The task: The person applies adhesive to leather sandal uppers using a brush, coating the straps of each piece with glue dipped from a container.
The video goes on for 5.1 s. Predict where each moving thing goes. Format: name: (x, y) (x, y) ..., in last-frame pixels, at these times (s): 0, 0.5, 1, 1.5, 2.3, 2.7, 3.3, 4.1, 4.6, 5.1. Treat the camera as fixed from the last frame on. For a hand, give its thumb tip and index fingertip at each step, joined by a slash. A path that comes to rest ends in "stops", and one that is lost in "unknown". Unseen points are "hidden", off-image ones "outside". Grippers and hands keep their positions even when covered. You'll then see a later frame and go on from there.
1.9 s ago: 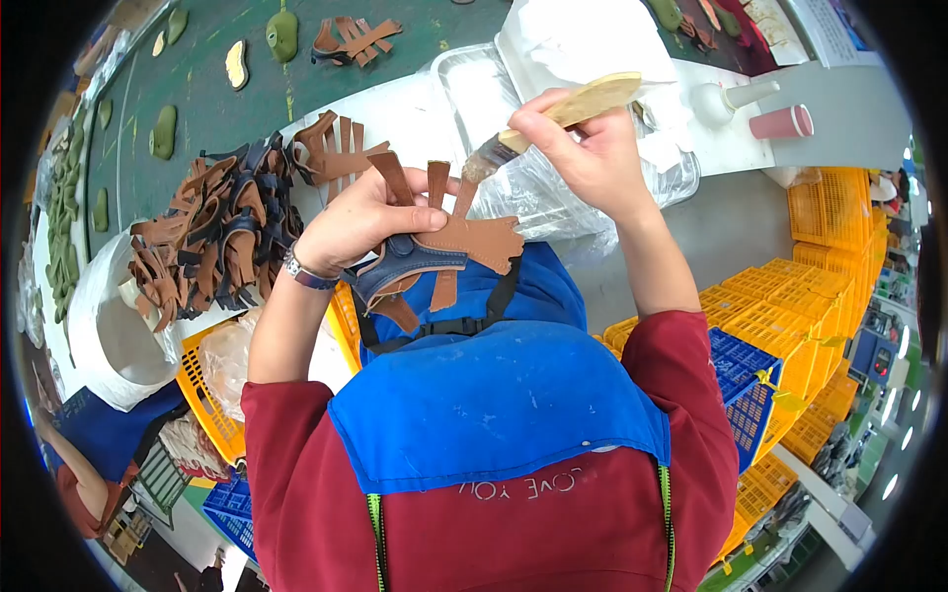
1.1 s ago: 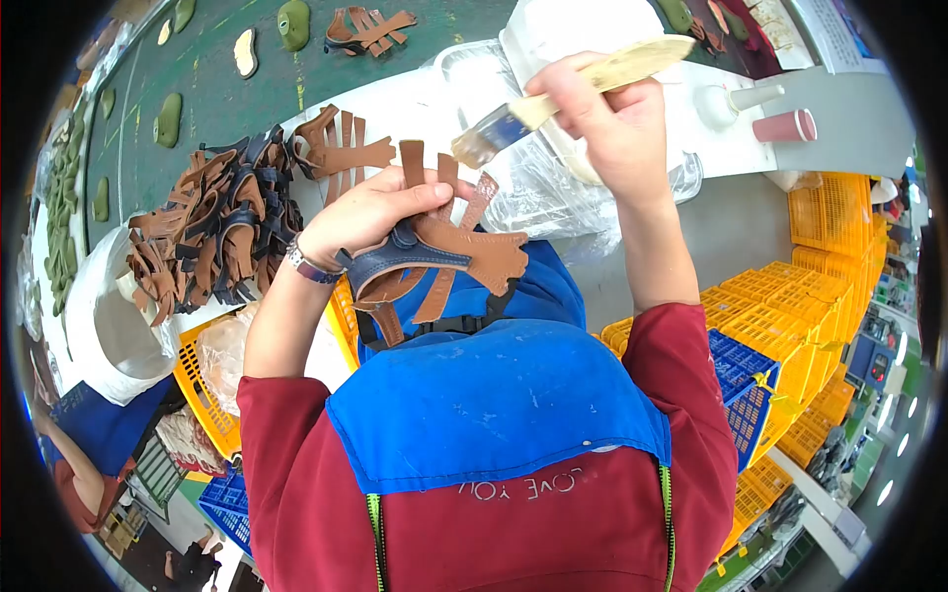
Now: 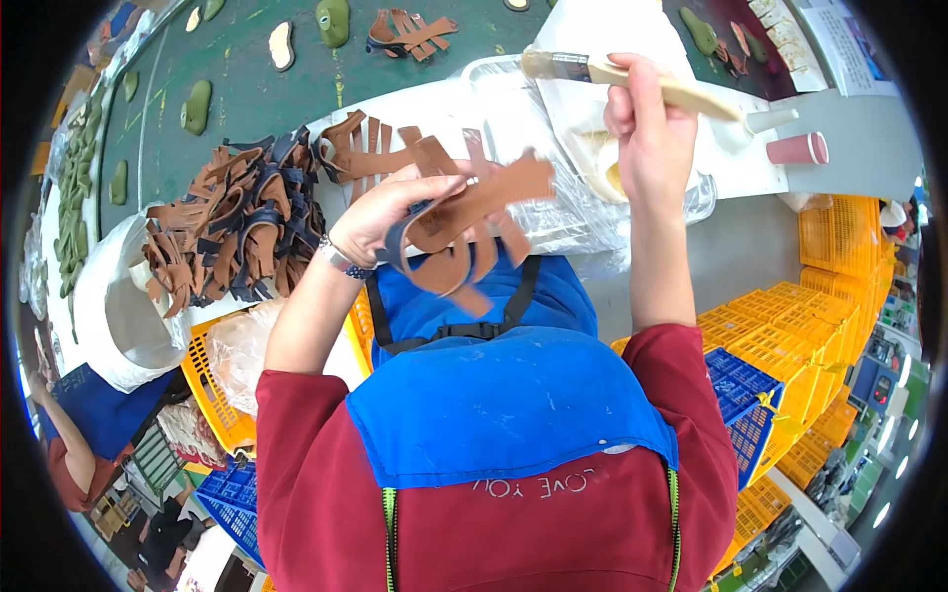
wooden-handled glue brush: (630, 80) (590, 94) (597, 111) (621, 106) (604, 124) (579, 151) (601, 151) (609, 131) (596, 144) (607, 145)
brown and navy sandal upper: (459, 215) (451, 189) (452, 196) (439, 173) (433, 171) (424, 173) (422, 174) (412, 146) (431, 147) (433, 149)
left hand: (455, 176)/(468, 172) (455, 170)/(470, 152) (450, 185)/(467, 142) (434, 168)/(449, 134) (423, 156)/(462, 138) (402, 152)/(439, 145) (398, 155)/(442, 143) (442, 149)/(444, 139) (455, 151)/(457, 143) (454, 153)/(457, 146)
right hand: (625, 70)/(603, 56) (583, 91)/(567, 83) (574, 94)/(568, 103) (627, 85)/(601, 92) (599, 103)/(580, 109) (564, 137)/(557, 139) (608, 135)/(588, 130) (627, 128)/(599, 116) (586, 134)/(572, 132) (594, 131)/(580, 125)

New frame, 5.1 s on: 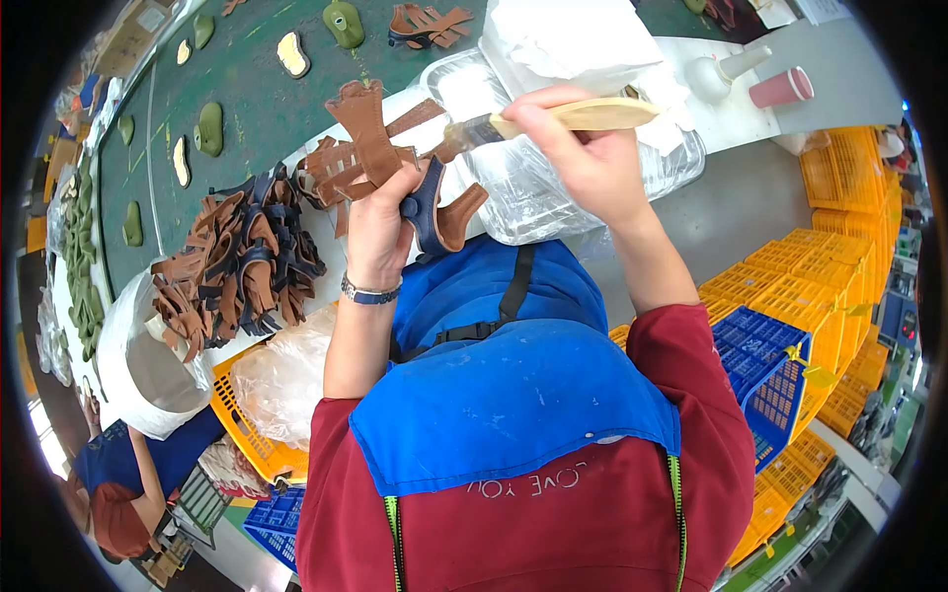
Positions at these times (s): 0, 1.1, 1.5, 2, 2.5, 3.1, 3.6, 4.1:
wooden-handled glue brush: (545, 121) (429, 108) (507, 90) (484, 120) (536, 101) (510, 29) (492, 41) (553, 34)
brown and navy sandal upper: (388, 163) (344, 143) (307, 109) (325, 112) (379, 126) (428, 213) (441, 242) (316, 120)
left hand: (408, 163)/(412, 155) (350, 186)/(366, 153) (354, 153)/(334, 133) (372, 164)/(348, 137) (359, 160)/(349, 135) (372, 164)/(392, 168) (397, 184)/(416, 188) (245, 113)/(249, 108)
right hand: (526, 110)/(514, 108) (407, 145)/(407, 124) (511, 77)/(493, 81) (461, 115)/(461, 116) (536, 76)/(518, 86) (502, 7)/(473, 21) (450, 45)/(441, 47) (552, 11)/(531, 24)

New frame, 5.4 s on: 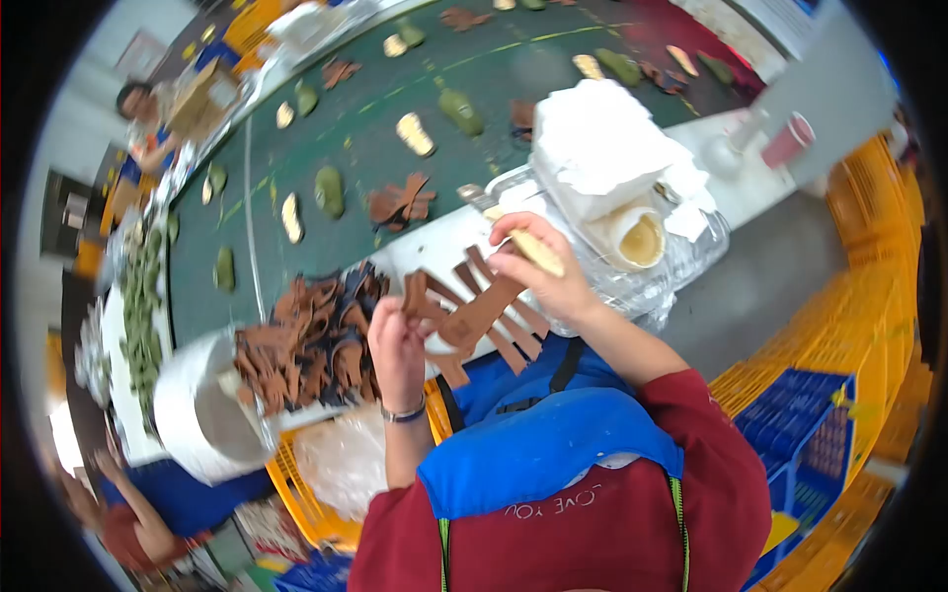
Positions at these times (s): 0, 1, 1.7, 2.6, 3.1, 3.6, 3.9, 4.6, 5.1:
wooden-handled glue brush: (512, 232) (650, 204) (681, 226) (648, 223) (567, 239) (582, 218) (556, 234) (552, 229) (548, 233)
brown and navy sandal upper: (471, 315) (496, 314) (500, 323) (498, 330) (508, 345) (509, 351) (510, 355) (510, 358) (508, 363)
left hand: (386, 307)/(408, 304) (482, 294)/(489, 295) (492, 307)/(514, 297) (503, 313)/(508, 300) (518, 329)/(520, 307) (514, 313)/(526, 304) (514, 316)/(531, 309) (507, 307)/(527, 308) (509, 313)/(527, 318)
right hand: (497, 262)/(496, 230) (650, 203)/(640, 187) (676, 215)/(675, 220) (665, 198)/(650, 209) (551, 239)/(548, 242) (564, 214)/(559, 214) (540, 235)/(538, 234) (532, 229)/(529, 227) (529, 238)/(525, 235)

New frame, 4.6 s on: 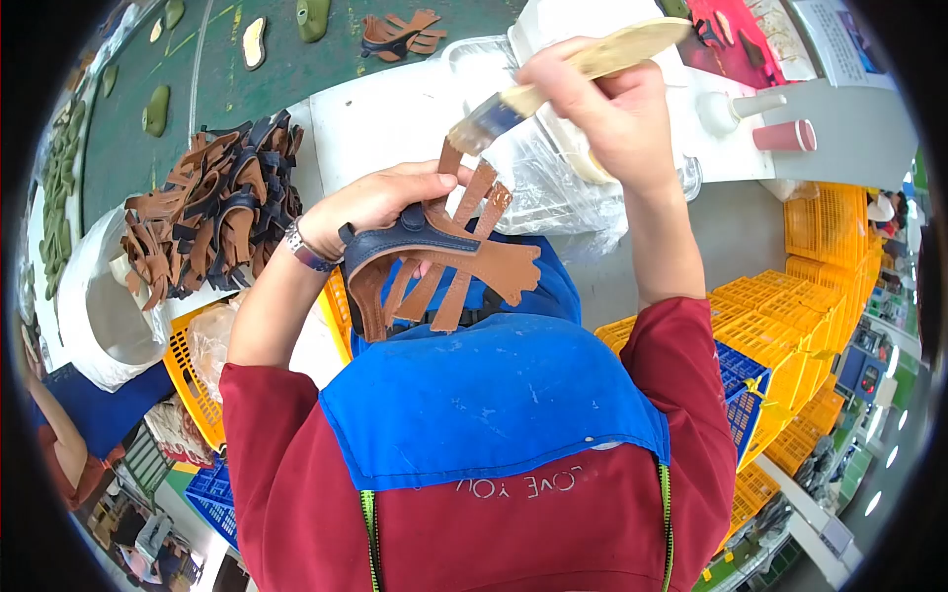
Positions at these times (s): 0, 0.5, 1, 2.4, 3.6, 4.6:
wooden-handled glue brush: (560, 80) (550, 84) (595, 78) (589, 100) (580, 108) (595, 118)
brown and navy sandal upper: (440, 249) (437, 255) (427, 188) (420, 161) (407, 161) (383, 155)
left hand: (452, 178)/(475, 186) (453, 185)/(472, 199) (414, 170)/(442, 154) (411, 148)/(442, 118) (392, 146)/(419, 113) (361, 144)/(391, 123)
right hand: (533, 68)/(523, 70) (520, 80)/(512, 78) (607, 56)/(584, 61) (581, 82)/(569, 80) (558, 101)/(551, 99) (580, 105)/(572, 96)

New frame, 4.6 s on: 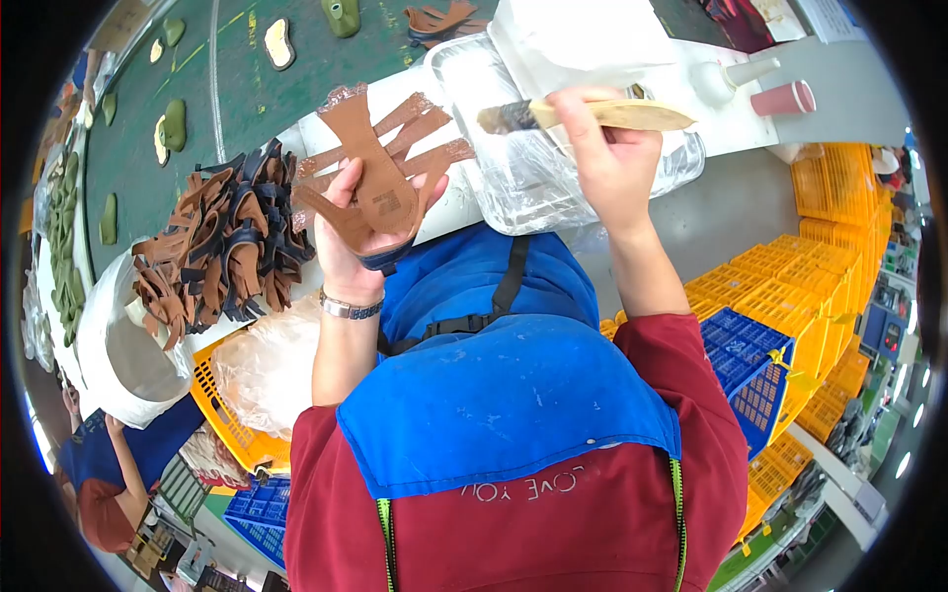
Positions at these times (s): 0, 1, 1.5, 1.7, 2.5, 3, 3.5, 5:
wooden-handled glue brush: (581, 114) (473, 136) (509, 126) (526, 123) (673, 108) (707, 117) (672, 71) (508, 69)
brown and navy sandal upper: (373, 178) (354, 113) (349, 111) (348, 111) (375, 150) (388, 162) (385, 201) (432, 246)
left hand: (349, 170)/(377, 144) (387, 166)/(368, 137) (389, 163)/(359, 137) (390, 159)/(364, 132) (356, 126)/(348, 112) (385, 86)/(400, 93) (411, 117)/(412, 131) (390, 153)/(410, 159)
right hand: (563, 103)/(554, 94) (444, 146)/(445, 113) (488, 117)/(484, 120) (502, 110)/(500, 111) (682, 89)/(652, 86) (718, 108)/(691, 98) (679, 51)/(644, 57) (490, 51)/(483, 64)

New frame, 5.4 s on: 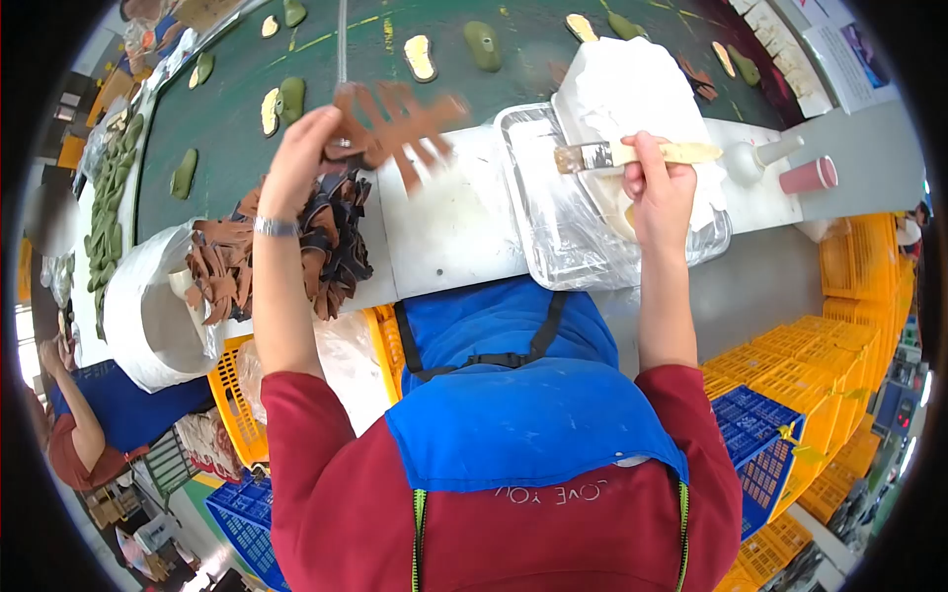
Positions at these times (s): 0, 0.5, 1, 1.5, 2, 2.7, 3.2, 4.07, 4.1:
wooden-handled glue brush: (637, 154) (611, 170) (597, 172) (589, 166) (581, 167) (290, 247) (355, 155) (533, 146) (536, 146)
brown and navy sandal upper: (388, 130) (358, 101) stops
brown and navy sandal upper: hidden hidden hidden (196, 197) (241, 222) (249, 255) (266, 305) (462, 215) (464, 214)
left hand: (334, 110)/(348, 114) (349, 200)/(330, 168) (231, 248)/(223, 226) (188, 230)/(183, 221) (232, 243)/(224, 218) (270, 312)/(248, 296) (206, 394)/(176, 396) (420, 215)/(466, 189) (432, 214)/(469, 190)
right hand: (643, 136)/(627, 140) (619, 149)/(603, 156) (606, 152)/(593, 159) (600, 149)/(585, 153) (589, 148)/(574, 153) (288, 290)/(282, 219) (348, 167)/(339, 150) (515, 147)/(508, 142) (519, 147)/(512, 141)

